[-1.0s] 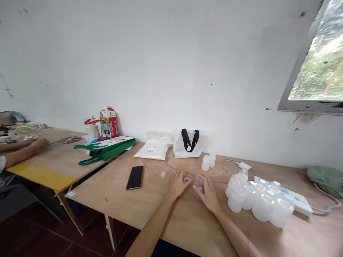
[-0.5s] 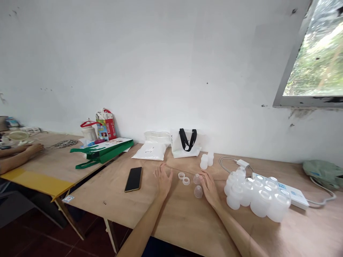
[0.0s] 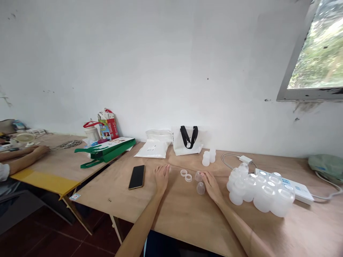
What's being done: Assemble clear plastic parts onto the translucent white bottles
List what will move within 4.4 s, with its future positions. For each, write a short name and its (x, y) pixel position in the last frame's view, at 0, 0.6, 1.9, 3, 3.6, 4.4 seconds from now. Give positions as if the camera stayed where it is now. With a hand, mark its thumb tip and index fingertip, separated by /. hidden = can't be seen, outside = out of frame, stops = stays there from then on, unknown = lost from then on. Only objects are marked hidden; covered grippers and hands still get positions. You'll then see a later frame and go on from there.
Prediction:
left hand: (168, 167)/(171, 168) (175, 175)/(176, 172) (176, 168)/(178, 169) (176, 166)/(178, 170) (182, 179)/(183, 177) (191, 184)/(186, 185)

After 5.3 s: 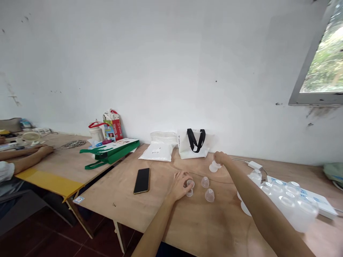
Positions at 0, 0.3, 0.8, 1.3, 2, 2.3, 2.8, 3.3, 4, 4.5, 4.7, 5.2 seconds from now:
translucent white bottle: (213, 166) (203, 158) (200, 189) stops
translucent white bottle: (218, 163) (208, 154) (204, 183) (203, 181) (202, 178) stops
clear plastic screw ring: (189, 192) (189, 192) (189, 192) (189, 192) (189, 192) (189, 192) (189, 192) (189, 193) (191, 203) (198, 210) (199, 214) (202, 213)
clear bottle nipple: hidden hidden hidden hidden hidden hidden hidden hidden (187, 200) (190, 209) (190, 209) (200, 212)
clear dome cap: (210, 195) (210, 195) (210, 195) (210, 195) (210, 196) (213, 195) (214, 194) (215, 193) stops
clear dome cap: (205, 182) (205, 182) (205, 182) (205, 182) (208, 184) (209, 184) (211, 185) stops
left hand: (193, 184)/(193, 183) (192, 186)/(193, 188) (192, 185)/(191, 187) (192, 182)/(192, 179) (192, 181)/(191, 180) (191, 183)/(190, 181) (188, 181)/(185, 178) (189, 189)/(187, 191) (195, 202)/(193, 206) (197, 216)/(196, 207) (195, 215)/(193, 210) (209, 226)/(203, 227)
right hand: (213, 158)/(214, 158) (212, 154)/(204, 151) (204, 179)/(197, 179) unknown

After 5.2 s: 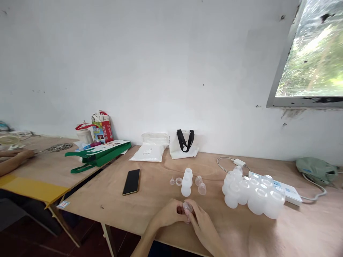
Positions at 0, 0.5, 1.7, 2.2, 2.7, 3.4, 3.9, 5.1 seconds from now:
clear plastic screw ring: (187, 208) (185, 208) (196, 210) (194, 207) (184, 202) (172, 195) (174, 196) (189, 197)
clear bottle nipple: (185, 207) (185, 208) (195, 209) (194, 207) (184, 200) (172, 192) (174, 195) (189, 195)
left hand: (193, 219)/(188, 221) (190, 213)/(185, 203) (191, 214)/(187, 217) (191, 209)/(187, 213) (163, 192)/(164, 195) (171, 184)/(171, 187) (178, 200)/(178, 194) (193, 202)/(193, 193)
right hand: (189, 211)/(184, 204) (185, 216)/(181, 203) (195, 208)/(195, 213) (194, 206)/(191, 207) (189, 214)/(183, 204) (189, 215)/(182, 212) (192, 212)/(185, 204) (192, 206)/(196, 187)

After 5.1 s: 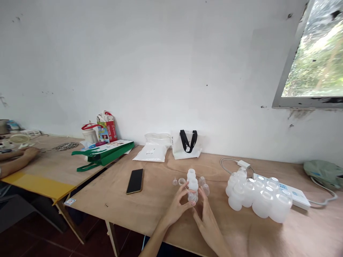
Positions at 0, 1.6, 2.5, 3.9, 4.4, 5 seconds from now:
translucent white bottle: (193, 193) (192, 203) (199, 212) (192, 201) (192, 201) (191, 198)
clear plastic screw ring: (192, 198) (193, 196) (207, 202) (204, 202) (204, 201) (203, 199)
clear bottle nipple: (192, 196) (193, 194) (208, 200) (208, 202) (208, 202) (208, 198)
left hand: (196, 203)/(196, 194) (198, 201)/(197, 194) (206, 228)/(203, 217) (192, 196)/(186, 197) stops
right hand: (195, 207)/(199, 188) (193, 210)/(193, 196) (205, 200)/(200, 192) (207, 194)/(209, 211) (207, 194)/(214, 214) (207, 196)/(209, 210)

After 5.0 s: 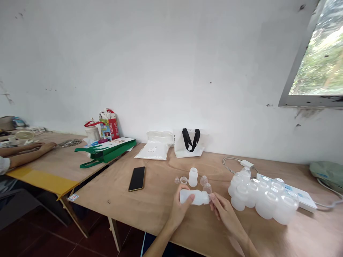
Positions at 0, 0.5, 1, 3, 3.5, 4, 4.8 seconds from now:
translucent white bottle: (194, 197) (193, 196) (194, 195) (192, 196) (195, 200) (194, 206) (196, 205)
clear plastic screw ring: (206, 198) (203, 197) (207, 197) (194, 188) (203, 197) (202, 207) (202, 204)
clear bottle nipple: (211, 198) (208, 198) (211, 197) (196, 184) (207, 195) hidden hidden
clear dome cap: (207, 188) (207, 188) (207, 188) hidden (218, 193) (205, 208) (207, 204)
left hand: (194, 195)/(188, 194) (191, 188)/(188, 196) (196, 197)/(189, 191) (198, 208)/(196, 190) (199, 211)/(199, 196) (197, 212)/(196, 205) (196, 209)/(196, 206)
right hand: (210, 195)/(212, 209) (207, 201)/(205, 202) (210, 200)/(208, 207) (206, 203)/(202, 198) (215, 194)/(214, 189) (198, 205)/(201, 207) (201, 197)/(206, 206)

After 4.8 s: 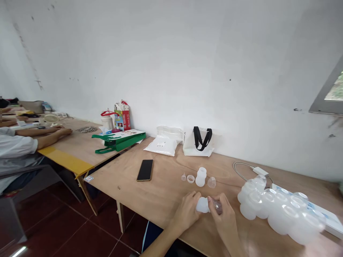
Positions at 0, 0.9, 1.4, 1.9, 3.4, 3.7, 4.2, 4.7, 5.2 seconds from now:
translucent white bottle: (203, 205) (203, 200) (221, 196) (235, 193) (237, 194) stops
clear plastic screw ring: (211, 206) (205, 192) (224, 189) (238, 186) stops
clear dome cap: (216, 206) (205, 190) (224, 187) (239, 184) stops
left hand: (202, 209)/(202, 206) (204, 213)/(209, 203) unknown
right hand: (210, 198)/(214, 207) (198, 193)/(201, 186) (217, 212)/(215, 205) (213, 214)/(205, 213) (207, 211)/(202, 199) stops

